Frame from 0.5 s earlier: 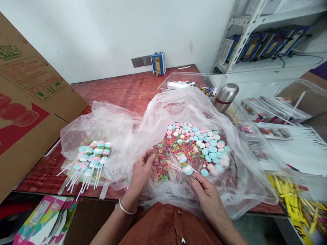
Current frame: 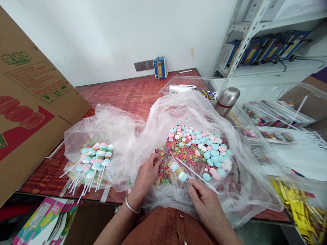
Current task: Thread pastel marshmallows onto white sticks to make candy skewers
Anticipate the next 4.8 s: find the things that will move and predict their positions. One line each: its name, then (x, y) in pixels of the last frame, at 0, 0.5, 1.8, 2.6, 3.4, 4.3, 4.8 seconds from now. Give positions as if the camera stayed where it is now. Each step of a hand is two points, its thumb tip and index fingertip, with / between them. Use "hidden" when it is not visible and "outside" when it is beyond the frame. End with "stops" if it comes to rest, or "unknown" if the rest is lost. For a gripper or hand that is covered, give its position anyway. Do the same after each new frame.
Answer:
candy skewer with pink top marshmallow: (179, 172) (182, 171) (206, 148) (203, 147) (204, 147) (201, 160) (200, 159)
pink and white marshmallow: hidden hidden (199, 151) (200, 153) (198, 152) (192, 145) (193, 148)
left hand: (161, 161)/(162, 159) (172, 163)/(173, 159) (196, 149)/(200, 149) (200, 155)/(200, 153) (205, 155)/(201, 150) (195, 150)/(194, 141) (193, 153)/(199, 147)
right hand: (189, 185)/(183, 185) (193, 185)/(188, 185) (209, 155)/(205, 158) (206, 150)/(206, 155) (203, 151)/(202, 155) (209, 168)/(203, 176) (207, 169)/(206, 180)

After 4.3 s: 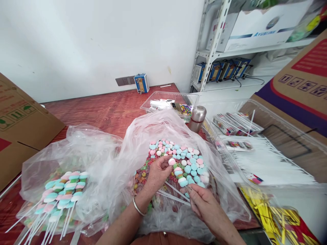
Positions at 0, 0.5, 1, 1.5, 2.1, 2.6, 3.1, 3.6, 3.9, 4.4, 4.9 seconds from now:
candy skewer with pink top marshmallow: (180, 177) (180, 176) (179, 177) (174, 172) (174, 174) (169, 187) (135, 202) (83, 178) (84, 183) stops
pink and white marshmallow: (172, 161) (174, 165) (175, 167) (170, 162) (171, 164) (162, 172) (125, 189) (87, 171) stops
left hand: (175, 167)/(174, 157) (173, 170)/(178, 163) (175, 171)/(179, 166) (168, 154)/(170, 157) (167, 162)/(174, 163) (165, 170)/(169, 179) (128, 188)/(132, 186) (84, 175)/(80, 172) (132, 196)/(135, 190) (165, 207)/(168, 205) (150, 219)/(158, 214)
right hand: (186, 186)/(183, 196) (186, 187)/(186, 199) (183, 185)/(180, 193) (180, 185)/(181, 196) (178, 186)/(173, 183) (174, 203)/(169, 191) (154, 214)/(148, 212) (180, 189)/(177, 191) (182, 192)/(181, 197) (185, 194)/(184, 198) (181, 198)/(180, 202)

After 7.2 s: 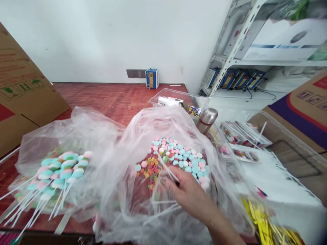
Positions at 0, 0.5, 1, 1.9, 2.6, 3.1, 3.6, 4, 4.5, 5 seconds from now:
white skewer stick: (169, 169) (170, 179) (171, 189) (180, 193) (159, 169) (178, 172) (193, 174) (194, 168) (197, 175) (193, 176)
white skewer stick: (167, 171) (165, 180) (164, 189) (168, 197) (171, 201) stops
blue marshmallow: hidden hidden hidden hidden hidden hidden hidden (177, 161) (185, 169) (180, 165)

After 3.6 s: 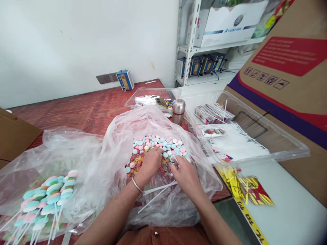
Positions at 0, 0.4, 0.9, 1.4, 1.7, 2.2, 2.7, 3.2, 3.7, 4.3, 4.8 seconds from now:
white skewer stick: (176, 161) (176, 155) (177, 161) (173, 162) (168, 166) (166, 168) (167, 169) (168, 171) (157, 164) (158, 166) (160, 167)
blue marshmallow: hidden (161, 154) (166, 158) (161, 156) (159, 154) (160, 155) (163, 159) (165, 167) (153, 161) (154, 163) (157, 162)
left hand: (159, 156)/(164, 155) (162, 156)/(164, 152) (169, 163)/(168, 155) (165, 160)/(162, 154) (162, 159)/(160, 151) (162, 161)/(161, 152) (163, 165)/(166, 156) (156, 174)/(162, 159) (142, 159)/(145, 156) (149, 158)/(148, 156) (151, 155)/(152, 154)
right hand: (174, 163)/(173, 165) (169, 156)/(166, 155) (169, 160)/(169, 160) (175, 165)/(170, 160) (171, 172)/(165, 173) (169, 174)/(167, 183) (167, 172)/(169, 184) (169, 170)/(168, 176) (161, 166)/(160, 171) (162, 169)/(161, 173) (166, 173)/(159, 166)

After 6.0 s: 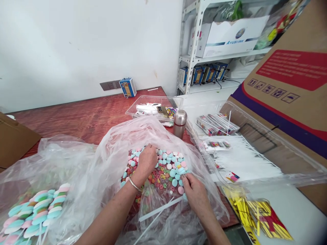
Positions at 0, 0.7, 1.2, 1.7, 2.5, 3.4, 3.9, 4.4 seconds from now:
white skewer stick: (183, 176) (182, 178) (182, 170) (176, 177) (175, 194) (177, 189) (181, 187) (179, 185)
blue marshmallow: (181, 171) (180, 173) (180, 163) (173, 172) (172, 191) (173, 184) (178, 182) (176, 180)
white and blue marshmallow: hidden hidden (171, 168) (164, 172) (164, 172) (168, 175) (173, 172) (171, 171)
left hand: (154, 152)/(158, 150) (164, 158)/(168, 155) (175, 174)/(172, 165) (170, 175)/(166, 169) (167, 178)/(166, 171) (157, 166)/(164, 164) (164, 158)/(167, 161) (169, 167)/(169, 167)
right hand: (183, 176)/(185, 186) (181, 177)/(183, 187) (177, 171)/(173, 169) (176, 180)/(175, 189) (174, 194)/(176, 209) (177, 191)/(177, 199) (183, 189)/(182, 198) (181, 187)/(180, 197)

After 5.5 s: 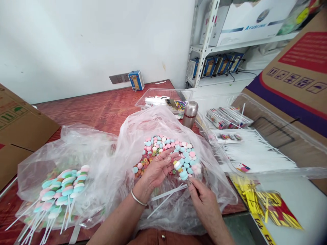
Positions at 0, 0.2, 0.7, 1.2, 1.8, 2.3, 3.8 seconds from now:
white skewer stick: (186, 179) (186, 180) (187, 182) (173, 179) (159, 167) (162, 167) (198, 155)
blue marshmallow: (183, 175) (183, 176) (184, 178) (169, 175) (156, 165) (158, 163) (197, 150)
white and blue marshmallow: (178, 165) (177, 166) (178, 169) (163, 170) (151, 162) (152, 158) (195, 143)
left hand: (173, 157)/(174, 149) (175, 159)/(177, 151) (178, 161)/(180, 163) (162, 165)/(168, 163) (145, 160)/(149, 161) (147, 154)/(147, 154) (185, 155)/(186, 151)
right hand: (189, 183)/(183, 181) (189, 184)/(184, 182) (191, 190)/(184, 182) (176, 181)/(175, 187) (166, 169)/(162, 170) (166, 170)/(163, 176) (192, 155)/(190, 158)

